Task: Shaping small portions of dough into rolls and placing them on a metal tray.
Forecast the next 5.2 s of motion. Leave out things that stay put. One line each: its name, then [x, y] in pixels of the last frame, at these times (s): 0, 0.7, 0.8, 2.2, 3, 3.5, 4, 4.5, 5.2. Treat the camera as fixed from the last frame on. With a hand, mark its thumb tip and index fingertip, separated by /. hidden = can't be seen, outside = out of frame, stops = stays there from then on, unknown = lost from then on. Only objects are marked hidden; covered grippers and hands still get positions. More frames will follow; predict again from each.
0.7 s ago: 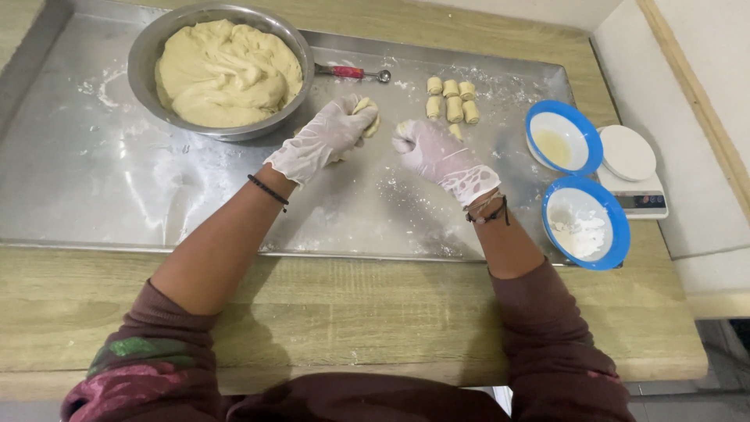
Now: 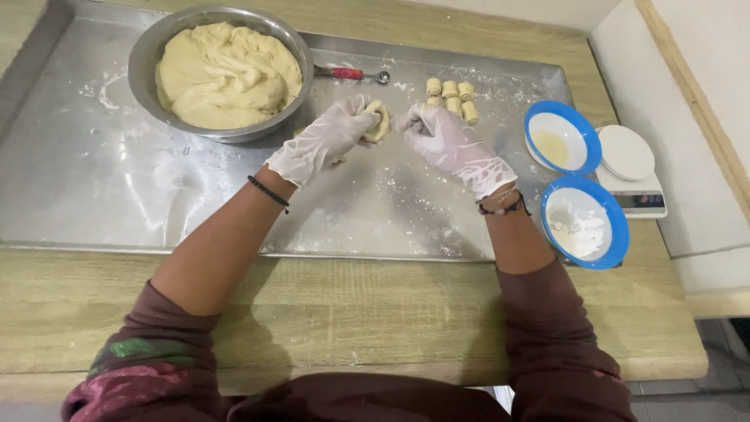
small flattened piece of dough: [376, 120] [377, 118] [380, 122] [373, 134] [379, 139] [380, 136] [378, 137] stops
left hand: [373, 118]/[382, 123] [392, 125]/[392, 128] [391, 115]/[393, 129] [383, 129]/[389, 137] [387, 125]/[397, 135] [383, 131]/[397, 117] [387, 133]/[397, 121] [385, 131]/[399, 118] [388, 127]/[401, 128]
right hand: [411, 136]/[406, 133] [418, 125]/[406, 122] [413, 127]/[403, 124] [418, 144]/[398, 133] [418, 149]/[399, 133] stops

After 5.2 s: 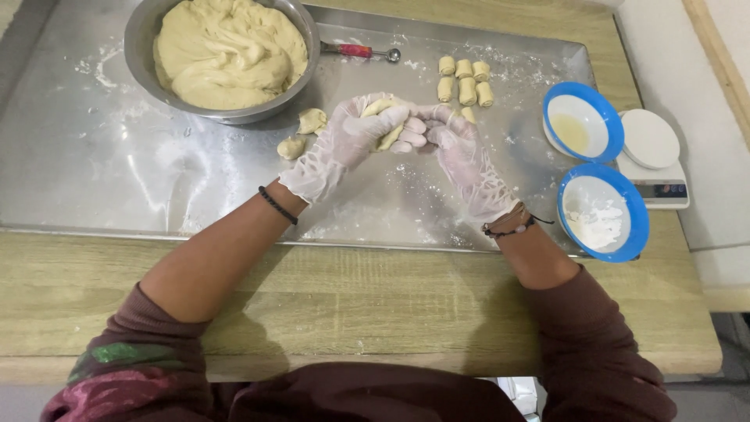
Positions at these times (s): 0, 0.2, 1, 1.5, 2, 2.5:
small flattened piece of dough: [386, 122] [388, 122] [387, 128] [389, 140] stops
left hand: [401, 110]/[414, 111] [396, 114]/[412, 105] [360, 70]/[409, 98] [380, 90]/[408, 114] stops
right hand: [434, 134]/[415, 117] [433, 134]/[414, 117] [396, 162]/[383, 123] [392, 174]/[390, 149] [398, 155]/[397, 145] [408, 160]/[404, 136]

